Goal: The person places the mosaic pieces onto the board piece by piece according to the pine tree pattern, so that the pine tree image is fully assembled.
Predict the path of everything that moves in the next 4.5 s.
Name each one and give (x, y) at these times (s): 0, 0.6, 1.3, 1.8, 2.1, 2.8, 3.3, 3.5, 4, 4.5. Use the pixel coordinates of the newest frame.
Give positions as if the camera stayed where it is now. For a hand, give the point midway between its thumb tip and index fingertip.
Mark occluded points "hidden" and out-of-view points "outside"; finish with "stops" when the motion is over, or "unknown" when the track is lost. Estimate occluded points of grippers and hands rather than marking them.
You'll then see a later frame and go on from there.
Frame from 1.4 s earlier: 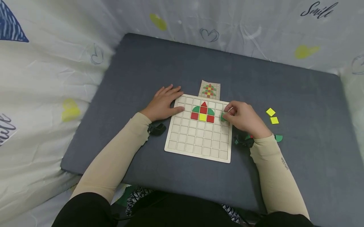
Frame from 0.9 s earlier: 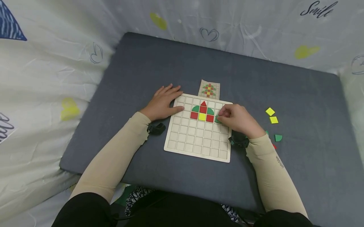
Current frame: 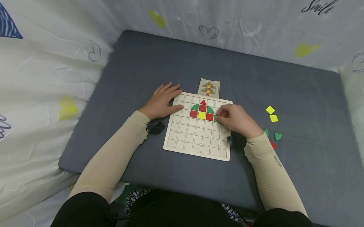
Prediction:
right hand: (215, 119) (215, 119) (216, 119) (215, 119) (219, 117) (235, 116) (240, 128) (241, 132) stops

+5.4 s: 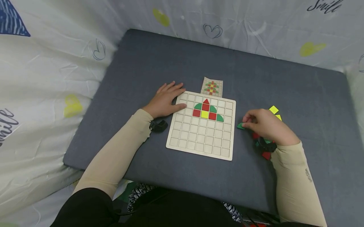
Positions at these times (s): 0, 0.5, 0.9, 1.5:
green quarter-circle mosaic piece: (241, 126) (230, 119) (222, 115) (211, 111)
right hand: (242, 125) (232, 119) (224, 115) (213, 110)

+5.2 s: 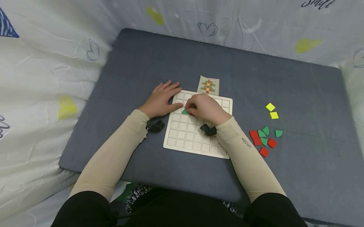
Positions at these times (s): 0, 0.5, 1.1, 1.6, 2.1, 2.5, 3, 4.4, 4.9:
red square mosaic piece: (254, 134) (254, 134) hidden hidden hidden hidden (253, 134) (250, 131) (246, 127)
right hand: (184, 111) (188, 110) (199, 113) (213, 118) (228, 124) (242, 129) (251, 135) (247, 133) (244, 129)

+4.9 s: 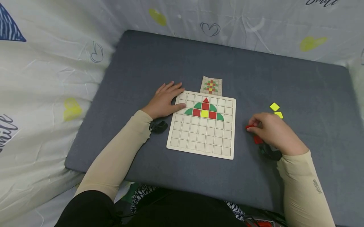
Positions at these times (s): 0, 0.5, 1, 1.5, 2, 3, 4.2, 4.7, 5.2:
red square mosaic piece: (250, 127) (238, 120) (226, 117) (216, 118) (211, 119) (203, 122) stops
right hand: (247, 129) (237, 123) (225, 119) (215, 118) (211, 118) (203, 120) (201, 123) (203, 123) (206, 124)

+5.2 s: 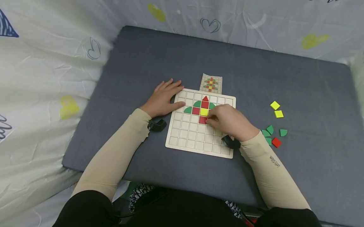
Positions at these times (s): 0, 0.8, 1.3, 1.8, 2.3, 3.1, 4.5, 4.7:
green quarter-circle mosaic piece: (266, 133) (266, 133) (266, 133) (266, 133) (266, 133) (264, 132) (254, 125) (249, 123)
right hand: (206, 122) (222, 118) (234, 118) (247, 123) (258, 130) (262, 134) (253, 126) (250, 124)

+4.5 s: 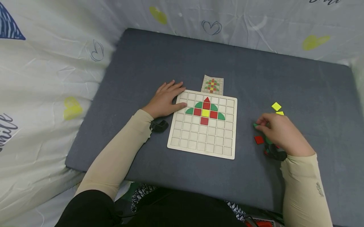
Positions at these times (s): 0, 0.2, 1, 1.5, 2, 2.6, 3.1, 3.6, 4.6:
green quarter-circle mosaic piece: (255, 125) (251, 124) (232, 119) (219, 117) (213, 122) stops
right hand: (255, 127) (251, 125) (232, 119) (219, 120) (213, 122) (211, 123) (210, 123) (210, 123) (214, 123)

